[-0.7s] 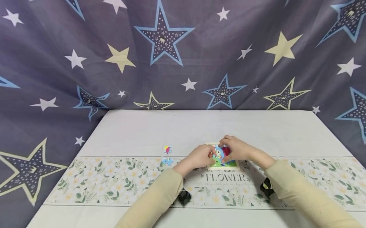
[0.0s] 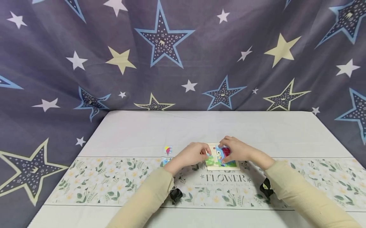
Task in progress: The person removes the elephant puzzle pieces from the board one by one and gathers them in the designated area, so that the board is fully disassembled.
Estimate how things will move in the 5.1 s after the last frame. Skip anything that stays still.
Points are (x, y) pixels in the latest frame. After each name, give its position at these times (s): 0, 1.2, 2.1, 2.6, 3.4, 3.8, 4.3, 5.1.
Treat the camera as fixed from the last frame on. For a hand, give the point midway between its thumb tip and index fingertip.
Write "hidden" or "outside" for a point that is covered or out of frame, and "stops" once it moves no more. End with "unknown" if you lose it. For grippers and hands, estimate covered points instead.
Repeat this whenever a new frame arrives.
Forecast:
green grass puzzle piece: (209, 161) (185, 165) (172, 172) (166, 177) stops
left hand: (205, 156) (182, 159) (170, 165) (164, 170) (163, 171) (163, 169) (166, 169) (189, 159)

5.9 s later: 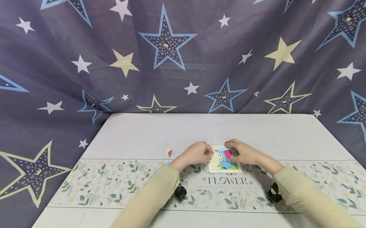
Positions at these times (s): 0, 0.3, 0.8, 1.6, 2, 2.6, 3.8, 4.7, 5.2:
left hand: (208, 155) (212, 153) (213, 151) (212, 151) (213, 151) (213, 150) stops

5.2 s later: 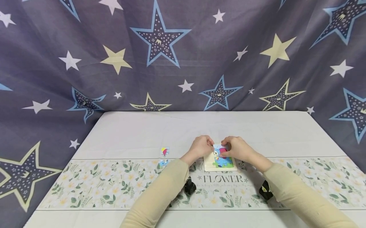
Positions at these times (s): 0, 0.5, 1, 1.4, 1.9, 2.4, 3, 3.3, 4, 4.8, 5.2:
light blue puzzle piece with pink tab: (218, 147) (218, 147) (218, 146) (218, 146) (217, 146) (210, 144) (199, 143) (194, 143) (183, 146) (179, 149) (179, 149)
left hand: (209, 146) (209, 146) (210, 146) (209, 146) (208, 143) (203, 141) (191, 140) (187, 140) (176, 143) (171, 146) (171, 147)

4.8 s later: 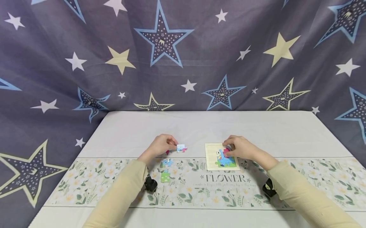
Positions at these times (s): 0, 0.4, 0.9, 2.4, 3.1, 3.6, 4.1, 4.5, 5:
left hand: (174, 146) (174, 146) (174, 146) (179, 145) (199, 146) (209, 149) (215, 150) stops

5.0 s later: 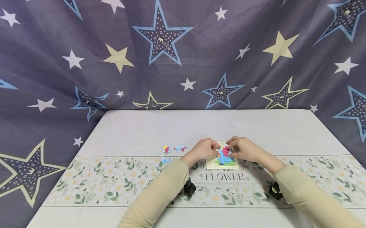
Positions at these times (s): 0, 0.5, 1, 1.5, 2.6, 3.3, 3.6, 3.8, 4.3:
blue elephant face puzzle piece: (221, 153) (220, 153) (221, 153) (221, 153) (221, 153) (221, 153) (220, 152) (217, 152) (207, 152)
left hand: (216, 150) (216, 150) (217, 151) (216, 151) (216, 151) (214, 148) (213, 146) (211, 145) (201, 145)

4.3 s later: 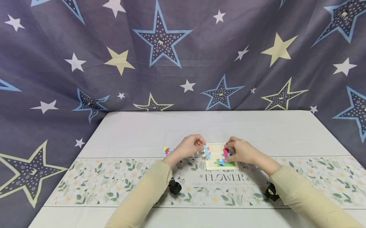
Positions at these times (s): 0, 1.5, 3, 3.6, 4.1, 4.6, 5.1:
blue elephant face puzzle piece: (206, 153) (183, 156) (181, 161) (181, 161) (181, 161) (181, 163) hidden
left hand: (201, 146) (179, 151) (178, 154) (178, 155) (178, 154) (186, 154) (200, 156)

